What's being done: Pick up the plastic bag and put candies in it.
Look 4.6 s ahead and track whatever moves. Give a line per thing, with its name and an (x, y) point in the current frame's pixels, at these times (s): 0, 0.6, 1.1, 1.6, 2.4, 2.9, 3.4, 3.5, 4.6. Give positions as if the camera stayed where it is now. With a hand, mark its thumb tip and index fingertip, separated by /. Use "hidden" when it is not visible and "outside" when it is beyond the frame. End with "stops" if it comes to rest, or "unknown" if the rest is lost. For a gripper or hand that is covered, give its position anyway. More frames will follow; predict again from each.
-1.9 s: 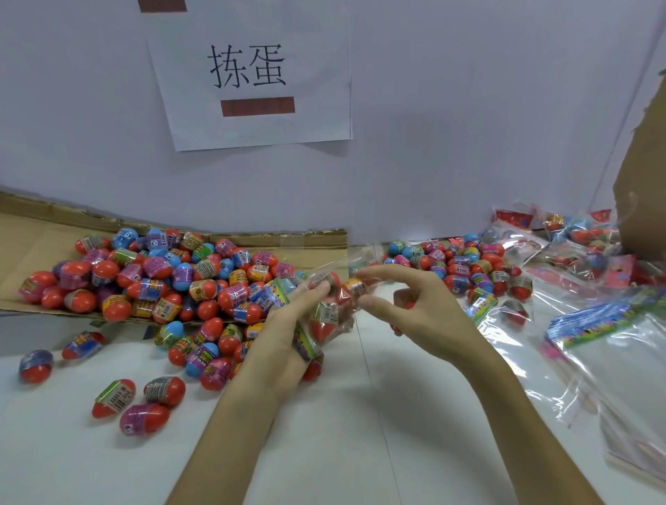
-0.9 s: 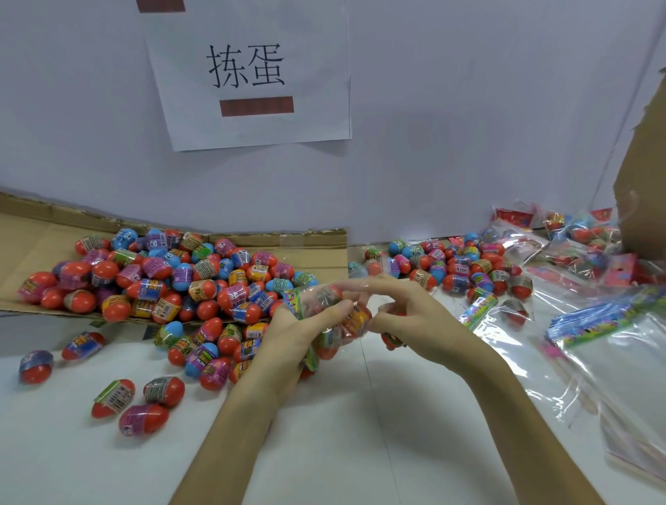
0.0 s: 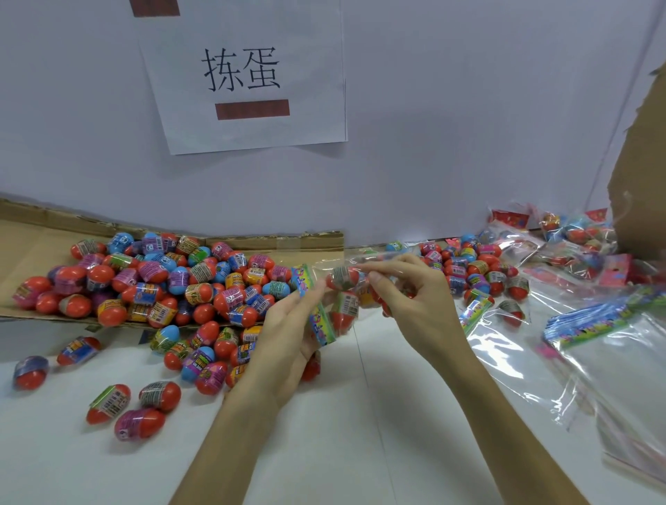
clear plastic bag with colorful header, holding several candy eggs: (335, 297) (323, 313) (318, 303) (324, 302) (324, 303) (324, 304) (328, 309) (329, 308) (343, 291)
red candy egg with orange label: (365, 296) (353, 298) (343, 300) (350, 302) (353, 308) (351, 309) (354, 312) (355, 311) hidden
red candy egg with green label: (386, 307) (376, 330) (431, 298) (407, 250) (351, 282) (341, 283) (339, 284) (340, 284) (352, 260)
left hand: (324, 283)/(339, 286) (338, 303)/(331, 285) (327, 293)/(318, 280) (331, 299)/(318, 280) (334, 302)/(323, 282) (336, 302)/(323, 281) (326, 288)/(329, 278) (329, 286)/(329, 279) (308, 278)/(339, 264)
right hand: (368, 272)/(358, 261) (349, 299)/(335, 282) (440, 262)/(425, 279) (396, 257)/(422, 242) (364, 275)/(365, 256) (354, 287)/(357, 259) (350, 281)/(357, 255) (352, 279)/(358, 253) (364, 269)/(358, 267)

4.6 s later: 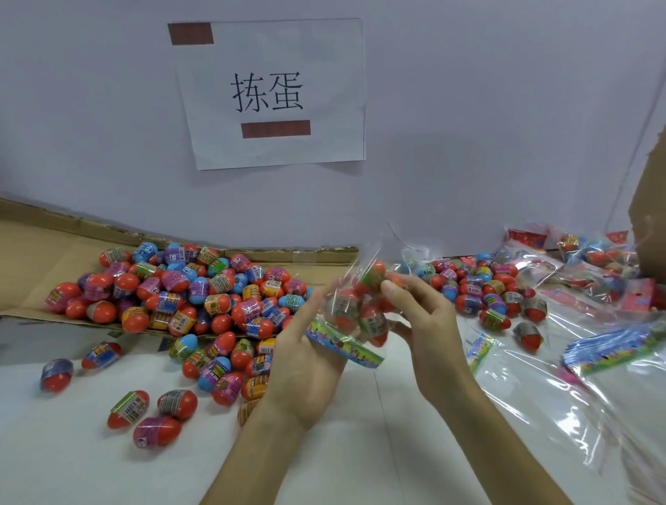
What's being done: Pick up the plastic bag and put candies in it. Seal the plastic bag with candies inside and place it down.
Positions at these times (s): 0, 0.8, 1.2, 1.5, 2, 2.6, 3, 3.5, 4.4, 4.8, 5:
clear plastic bag with colorful header, holding several candy eggs: (359, 307) (342, 329) (344, 326) (347, 331) (357, 343) (353, 340) (356, 348) (358, 362) (373, 380) (377, 390) (375, 391)
red candy egg with orange label: hidden (354, 312) (355, 307) (360, 313) (369, 328) (365, 328) (367, 336) hidden hidden hidden hidden
red candy egg with green label: (369, 277) (328, 313) (328, 311) (333, 314) (333, 340) (332, 332) (335, 333) hidden hidden hidden hidden
left hand: (326, 294)/(356, 280) (313, 285)/(332, 269) (310, 283)/(330, 266) (314, 283)/(339, 273) (346, 287)/(353, 282) (331, 301)/(345, 291) (325, 296)/(345, 293) (334, 301)/(358, 298) (358, 320)/(376, 298) (364, 324)/(374, 304) (363, 322)/(380, 304)
right hand: (380, 286)/(375, 284) (360, 299)/(366, 300) (371, 292)/(369, 298) (363, 294)/(363, 292) (366, 301)/(367, 303) (363, 299)/(362, 303) (357, 303)/(362, 309) (368, 305)/(382, 287) (363, 306)/(355, 294) (374, 305)/(372, 307) (378, 299)/(378, 301)

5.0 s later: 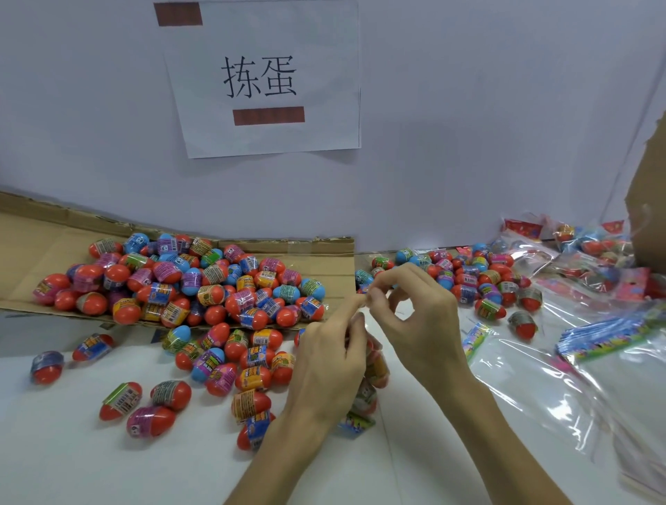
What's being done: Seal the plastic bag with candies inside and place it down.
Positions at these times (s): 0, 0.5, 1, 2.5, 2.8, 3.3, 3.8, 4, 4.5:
clear plastic bag with colorful header, holding several candy eggs: (369, 380) (349, 354) (346, 350) (352, 331) (357, 329) (367, 325) (376, 338) (381, 341) (387, 342)
red candy egg with orange label: hidden (361, 341) (358, 337) (362, 312) (369, 309) (380, 303) hidden hidden hidden
red candy egg with green label: hidden (338, 333) (334, 331) hidden hidden (349, 309) hidden hidden hidden
thin clear adhesive backing strip: (368, 295) (476, 263) hidden hidden hidden hidden hidden hidden hidden
left hand: (358, 312)/(375, 294) (325, 291)/(340, 292) (319, 288)/(334, 285) (348, 295)/(354, 285) (344, 291)/(358, 284) (339, 290)/(359, 258) (347, 298)/(366, 311) (361, 314)/(377, 336) (358, 317)/(368, 347)
right hand: (373, 288)/(373, 291) (490, 242)/(485, 240) (485, 245)/(490, 217) (373, 292)/(359, 290) (374, 288)/(357, 286) (384, 281)/(372, 274) (383, 298)/(378, 289) (385, 302)/(392, 301) (393, 291)/(403, 308)

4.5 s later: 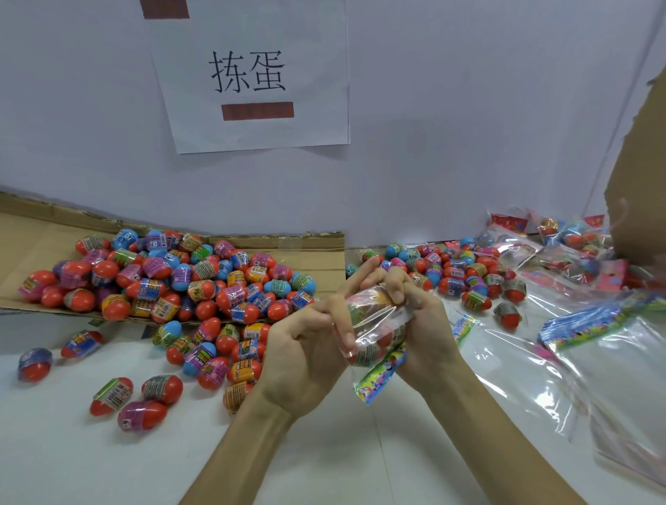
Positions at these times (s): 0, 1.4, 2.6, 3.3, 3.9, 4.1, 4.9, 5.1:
clear plastic bag with colorful header, holding several candy eggs: (375, 331) (361, 318) (325, 298) (347, 314) (334, 314) (339, 313) (342, 325) (340, 325)
left hand: (346, 307)/(356, 336) (362, 319)/(334, 309) (303, 285)/(309, 249) (335, 286)/(334, 269) (313, 279)/(322, 281) (313, 279)/(322, 281) (310, 279)/(322, 284) (307, 278)/(319, 283)
right hand: (381, 283)/(391, 298) (368, 285)/(356, 264) (342, 309)/(349, 263) (363, 283)/(359, 283) (365, 285)/(363, 289) (367, 280)/(367, 287) (355, 291)/(356, 297) (354, 289)/(354, 295)

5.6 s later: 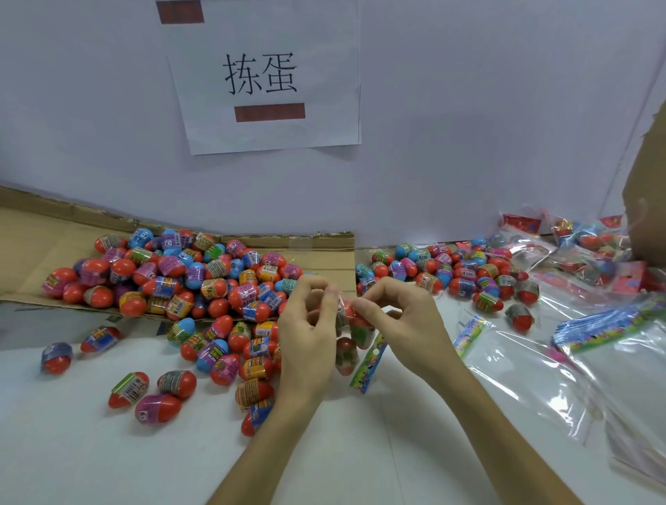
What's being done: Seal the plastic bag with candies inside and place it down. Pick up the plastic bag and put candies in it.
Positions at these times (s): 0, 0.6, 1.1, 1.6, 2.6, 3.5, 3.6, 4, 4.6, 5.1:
clear plastic bag with colorful header, holding several candy eggs: (352, 335) (375, 293) (353, 287) (353, 318) (544, 144) hidden hidden hidden hidden hidden
clear plastic bag with colorful header: (527, 379) (527, 379) (527, 379) (527, 379) (527, 379) (527, 379) (510, 355) (478, 359) (392, 305) (319, 260)
left hand: (332, 283)/(338, 292) (346, 279)/(350, 283) (325, 282)/(330, 293) (332, 283)/(336, 289) (302, 281)/(320, 284) (340, 298)/(354, 306) (343, 300)/(357, 308) (363, 309)/(381, 319) (391, 315)/(382, 305) (322, 286)/(328, 291)
right hand: (352, 299)/(357, 308) (409, 265)/(403, 271) (376, 282)/(379, 277) (366, 292)/(366, 286) (528, 186)/(527, 187) (471, 350)/(475, 323) (467, 364)/(474, 340) (443, 332)/(446, 310) (387, 267)/(392, 271) (372, 289)/(363, 297)

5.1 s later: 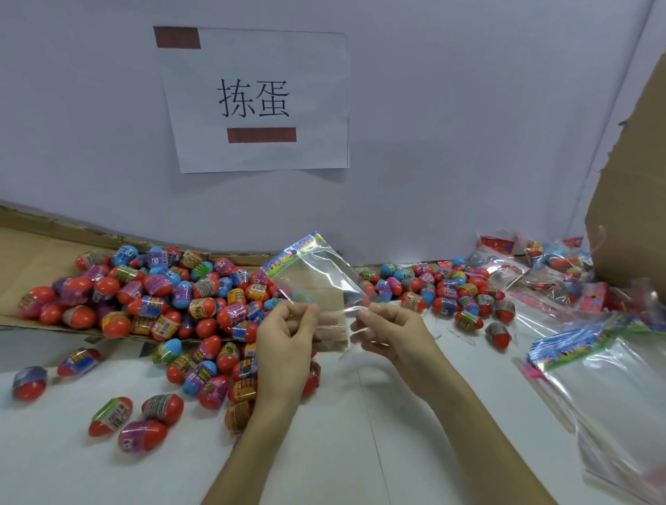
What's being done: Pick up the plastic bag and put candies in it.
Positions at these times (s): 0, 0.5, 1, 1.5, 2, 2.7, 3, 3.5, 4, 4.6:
clear plastic bag with colorful header: (317, 286) (326, 290) (369, 271) (286, 300) (271, 294) (254, 298) (255, 297) (307, 298) (257, 298) (260, 298)
red candy egg with purple label: (312, 379) (312, 379) (312, 379) (312, 379) (312, 379) (319, 365) (325, 321) (316, 324) (242, 300) (252, 298)
red candy egg with blue label: (297, 352) (297, 352) (297, 352) (297, 352) (297, 352) (297, 352) (297, 352) (297, 352) (297, 352) (332, 318)
left hand: (313, 306)/(319, 312) (335, 307)/(328, 301) (345, 299)/(329, 299) (281, 292)/(330, 293) (278, 291)/(310, 289) (229, 298)/(251, 277) (237, 294)/(254, 274) (305, 299)/(328, 298) (254, 293)/(279, 283) (262, 291)/(281, 285)
right hand: (362, 310)/(353, 317) (355, 307)/(349, 311) (388, 296)/(388, 281) (315, 358)/(302, 321) (318, 371)/(283, 312) (309, 373)/(304, 357) (321, 334)/(332, 309) (318, 335)/(324, 325) (317, 353)/(301, 333) (326, 326)/(337, 312)

